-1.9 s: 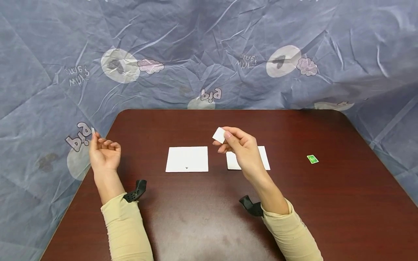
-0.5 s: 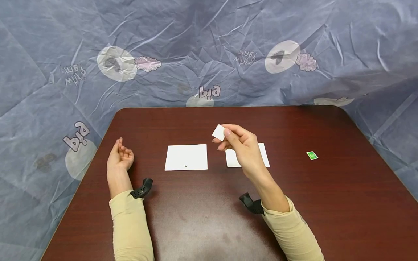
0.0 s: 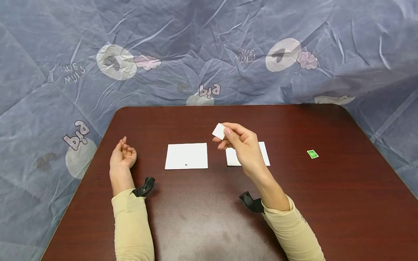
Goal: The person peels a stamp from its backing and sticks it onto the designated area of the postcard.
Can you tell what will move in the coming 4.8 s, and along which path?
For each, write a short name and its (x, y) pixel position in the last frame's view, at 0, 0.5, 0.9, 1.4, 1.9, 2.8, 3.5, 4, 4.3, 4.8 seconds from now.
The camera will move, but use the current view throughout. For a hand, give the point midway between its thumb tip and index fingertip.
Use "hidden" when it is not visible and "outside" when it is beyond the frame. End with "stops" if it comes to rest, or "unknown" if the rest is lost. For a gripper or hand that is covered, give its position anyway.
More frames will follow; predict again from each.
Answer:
yellow stamp: (219, 131) (219, 131) (218, 131) (217, 132) (217, 132) (213, 129) (216, 129) (213, 131) (213, 136) (212, 136)
left hand: (126, 138) (142, 129) (150, 117) (180, 120) (203, 136) (215, 134) (216, 133) (213, 133) stops

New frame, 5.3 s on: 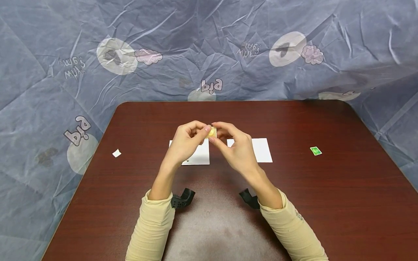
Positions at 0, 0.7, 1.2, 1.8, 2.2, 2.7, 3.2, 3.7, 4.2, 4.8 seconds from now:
left hand: (214, 130) (215, 131) (216, 132) (214, 123) (199, 119) (189, 125) (184, 130) (183, 134) (182, 138) (182, 137)

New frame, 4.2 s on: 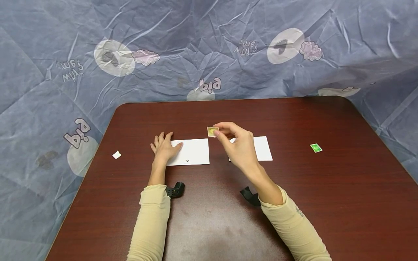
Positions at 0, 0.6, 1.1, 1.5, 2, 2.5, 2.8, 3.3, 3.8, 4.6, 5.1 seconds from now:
yellow stamp: (213, 132) (211, 133) (209, 132) (207, 133) (205, 135) (205, 137) (204, 138) (204, 139) (204, 143) stops
right hand: (219, 130) (216, 131) (215, 131) (213, 133) (211, 135) (210, 136) (209, 137) (208, 139) stops

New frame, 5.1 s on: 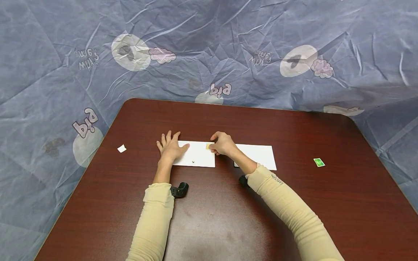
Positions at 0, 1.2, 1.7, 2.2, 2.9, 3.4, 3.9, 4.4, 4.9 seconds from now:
right hand: (214, 144) (214, 143) (214, 141) (214, 141) (215, 138) (213, 134) (214, 133) unknown

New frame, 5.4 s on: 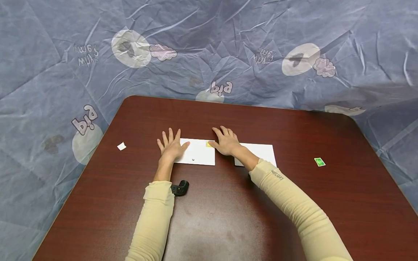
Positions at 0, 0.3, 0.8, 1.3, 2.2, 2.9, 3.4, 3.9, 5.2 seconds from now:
green stamp: (319, 162) (319, 162) (319, 162) (319, 162) hidden (322, 164) (321, 162) (318, 160) (284, 147)
right hand: (216, 134) (217, 133) (215, 134) (247, 128) unknown

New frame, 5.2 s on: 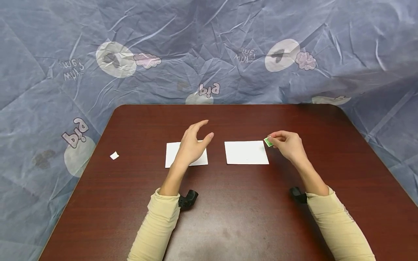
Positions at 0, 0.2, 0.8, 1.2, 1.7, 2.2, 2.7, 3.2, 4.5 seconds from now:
green stamp: (269, 141) (259, 140) (231, 141) (227, 140) (223, 138) (225, 137) (220, 128) (220, 129) (218, 132)
left hand: (215, 128) (221, 131) (232, 141) (227, 139) (224, 137) (224, 137) (219, 130) (222, 131) (224, 129)
right hand: (274, 138) (264, 137) (236, 139) (231, 136) (229, 136) (227, 134) (232, 122) (223, 131) (224, 136)

